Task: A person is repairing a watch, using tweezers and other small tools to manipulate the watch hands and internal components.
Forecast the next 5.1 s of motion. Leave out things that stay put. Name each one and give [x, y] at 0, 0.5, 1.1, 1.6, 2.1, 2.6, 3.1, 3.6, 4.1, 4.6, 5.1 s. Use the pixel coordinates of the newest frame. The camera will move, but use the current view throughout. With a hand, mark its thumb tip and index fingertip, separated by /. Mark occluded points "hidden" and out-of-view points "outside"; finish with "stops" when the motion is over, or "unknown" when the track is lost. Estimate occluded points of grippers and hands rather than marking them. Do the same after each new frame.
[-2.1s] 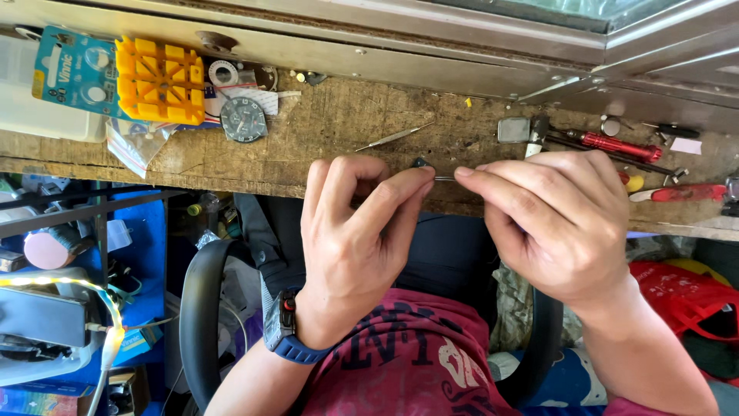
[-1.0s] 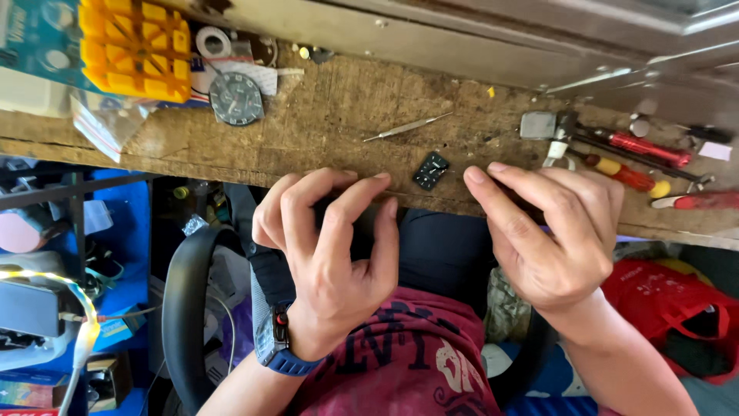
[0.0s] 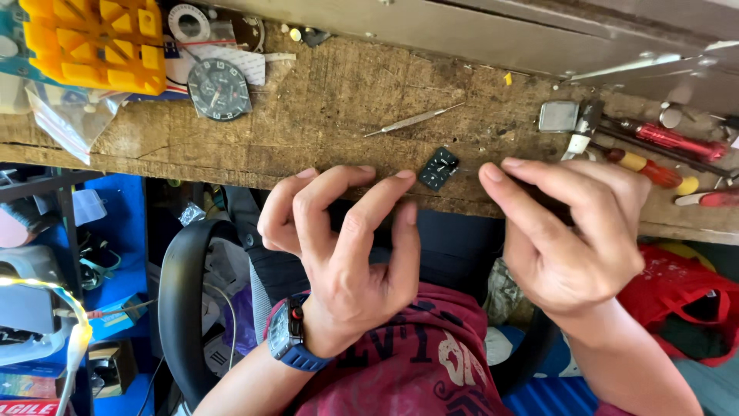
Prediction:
fine-tipped tweezers: [499, 173] [516, 204] [525, 208] [516, 211] [506, 206] [507, 206] [509, 206] [506, 205] [499, 202] [492, 190] [498, 182]
left hand: [401, 199]/[405, 179] [483, 222]/[479, 202] [475, 212]/[479, 202] [463, 216]/[486, 206] [457, 214]/[481, 203] [452, 213]/[480, 200] [460, 210]/[483, 201] [457, 213]/[481, 202] [473, 204]/[475, 193] [462, 196]/[464, 188] [413, 187]/[416, 168]
right hand: [503, 176]/[484, 174] [552, 212]/[524, 209] [579, 210]/[540, 208] [563, 227]/[528, 207] [547, 222]/[518, 200] [564, 210]/[522, 199] [564, 217]/[524, 202] [544, 222]/[521, 203] [525, 199]/[514, 197] [519, 202]/[505, 191] [507, 192]/[479, 178]

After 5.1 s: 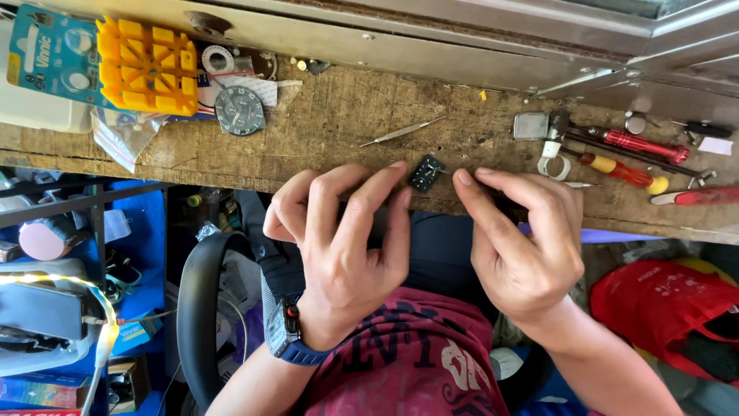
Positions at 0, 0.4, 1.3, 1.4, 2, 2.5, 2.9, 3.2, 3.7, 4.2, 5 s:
fine-tipped tweezers: [476, 181] [476, 184] [475, 184] [475, 184] [475, 183] [476, 183] [476, 182] [464, 174] [447, 174] stops
left hand: [400, 186]/[402, 169] [422, 190]/[413, 180] [423, 188]/[414, 177] [423, 189]/[413, 178] [423, 188]/[430, 182] [423, 191]/[433, 183] [425, 190]/[433, 181] [424, 190]/[434, 181] [425, 190]/[434, 181] [426, 191]/[417, 166] [424, 188]/[419, 170]
right hand: [484, 189]/[459, 178] [482, 189]/[460, 178] [478, 188]/[454, 180] [477, 185]/[454, 180] [478, 187]/[453, 178] [481, 188]/[455, 177] [486, 189]/[454, 176] [504, 179]/[472, 172] [495, 183]/[455, 175] [496, 180]/[459, 175] [488, 186]/[454, 181]

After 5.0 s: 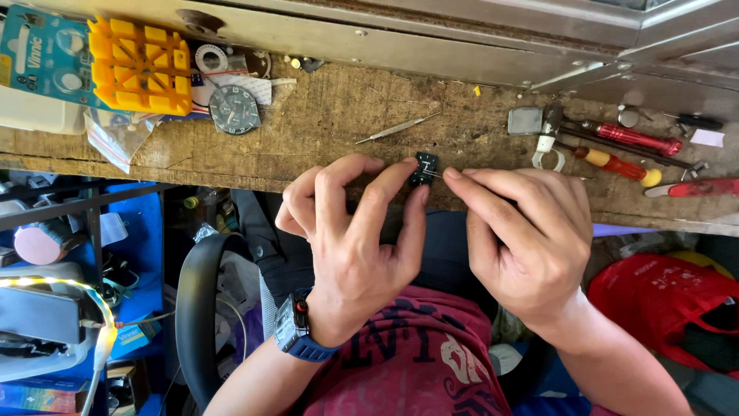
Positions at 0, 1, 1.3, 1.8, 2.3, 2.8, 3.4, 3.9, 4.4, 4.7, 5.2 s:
fine-tipped tweezers: [439, 174] [433, 174] [431, 174] [458, 165] [458, 164] [438, 195] [449, 190] [457, 187] [457, 187] [455, 186] [463, 187]
left hand: [418, 185]/[413, 167] [418, 183]/[415, 168] [417, 184]/[414, 169] [420, 184]/[414, 169] [414, 204]/[406, 172] [398, 201]/[406, 195] [413, 200]/[404, 212] [413, 207]/[407, 201] [413, 212]/[406, 206] [408, 208]/[409, 211] [416, 201]/[413, 200]
right hand: [482, 181]/[448, 177] [482, 188]/[438, 174] [475, 192]/[436, 175] [495, 173]/[471, 160] [496, 168]/[474, 158] [479, 194]/[449, 191] [491, 188]/[461, 188] [497, 188]/[470, 186] [493, 189]/[468, 184] [494, 189]/[468, 184] [498, 187]/[475, 183]

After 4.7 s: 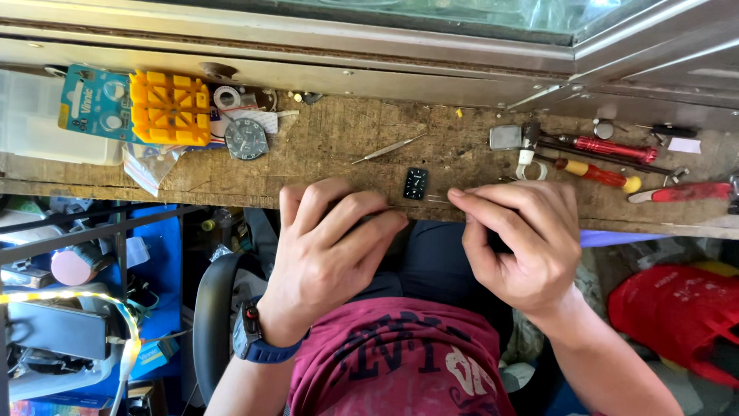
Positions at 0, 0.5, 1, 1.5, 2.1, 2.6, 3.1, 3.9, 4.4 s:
fine-tipped tweezers: [442, 199] [448, 199] [449, 242] [451, 248] [462, 238] [466, 243] [469, 209] [440, 194] [439, 195]
left hand: [400, 220]/[401, 223] [403, 212]/[401, 212] [387, 232]/[392, 221] [421, 244]/[422, 233] [456, 244]/[446, 221] [452, 242]/[453, 222] [431, 220]/[421, 183] [412, 200]/[389, 181] [409, 198]/[390, 185]
right hand: [478, 200]/[453, 196] [479, 198]/[458, 195] [463, 256]/[455, 229] [459, 258]/[452, 238] [480, 257]/[465, 233] [483, 258]/[471, 241] [485, 225]/[476, 207] [454, 201]/[442, 196] [454, 203]/[440, 196]

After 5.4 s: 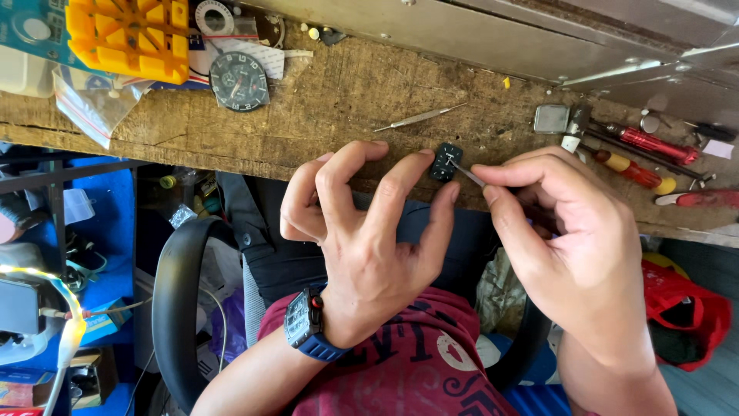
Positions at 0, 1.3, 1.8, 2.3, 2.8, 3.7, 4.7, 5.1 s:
fine-tipped tweezers: [476, 178] [487, 179] [490, 176] [467, 156] [466, 162] [463, 164] stops
left hand: [447, 178]/[427, 163] [446, 175]/[435, 169] [452, 173]/[433, 171] [451, 173]/[435, 172] [451, 173]/[432, 171] [451, 173]/[433, 171] stops
right hand: [491, 186]/[477, 180] [500, 183]/[484, 176] [502, 180]/[489, 174] [502, 163]/[477, 152] [511, 170]/[477, 164] [507, 174]/[472, 167] [504, 171]/[470, 165] [493, 175]/[471, 166]

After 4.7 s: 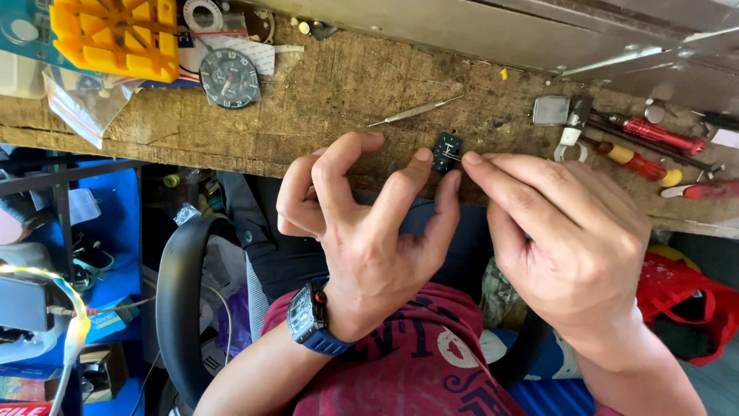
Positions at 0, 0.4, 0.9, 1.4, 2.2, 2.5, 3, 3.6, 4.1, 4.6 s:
black rectangular watch dial: [446, 153] [447, 154] [449, 156] [450, 154] [446, 157] [445, 158] [407, 159] [410, 155] [412, 155] [420, 157]
fine-tipped tweezers: [458, 158] [457, 159] [464, 162] [495, 130] [481, 139] [481, 148] [475, 145] [467, 146] [468, 145] [481, 150]
left hand: [448, 167]/[429, 166] [445, 165]/[431, 171] [447, 170]/[430, 176] [453, 180]/[424, 163] [450, 173]/[426, 174] [449, 173]/[424, 177] [416, 171]/[390, 178] [418, 168]/[391, 175] [420, 167]/[393, 174] [434, 194]/[400, 173]
right hand: [502, 165]/[467, 159] [490, 168]/[467, 159] [508, 172]/[473, 164] [530, 142]/[511, 133] [519, 143]/[498, 133] [521, 155]/[498, 149] [512, 151]/[491, 149] [506, 152]/[484, 149] [509, 148]/[483, 149] [522, 157]/[497, 154]

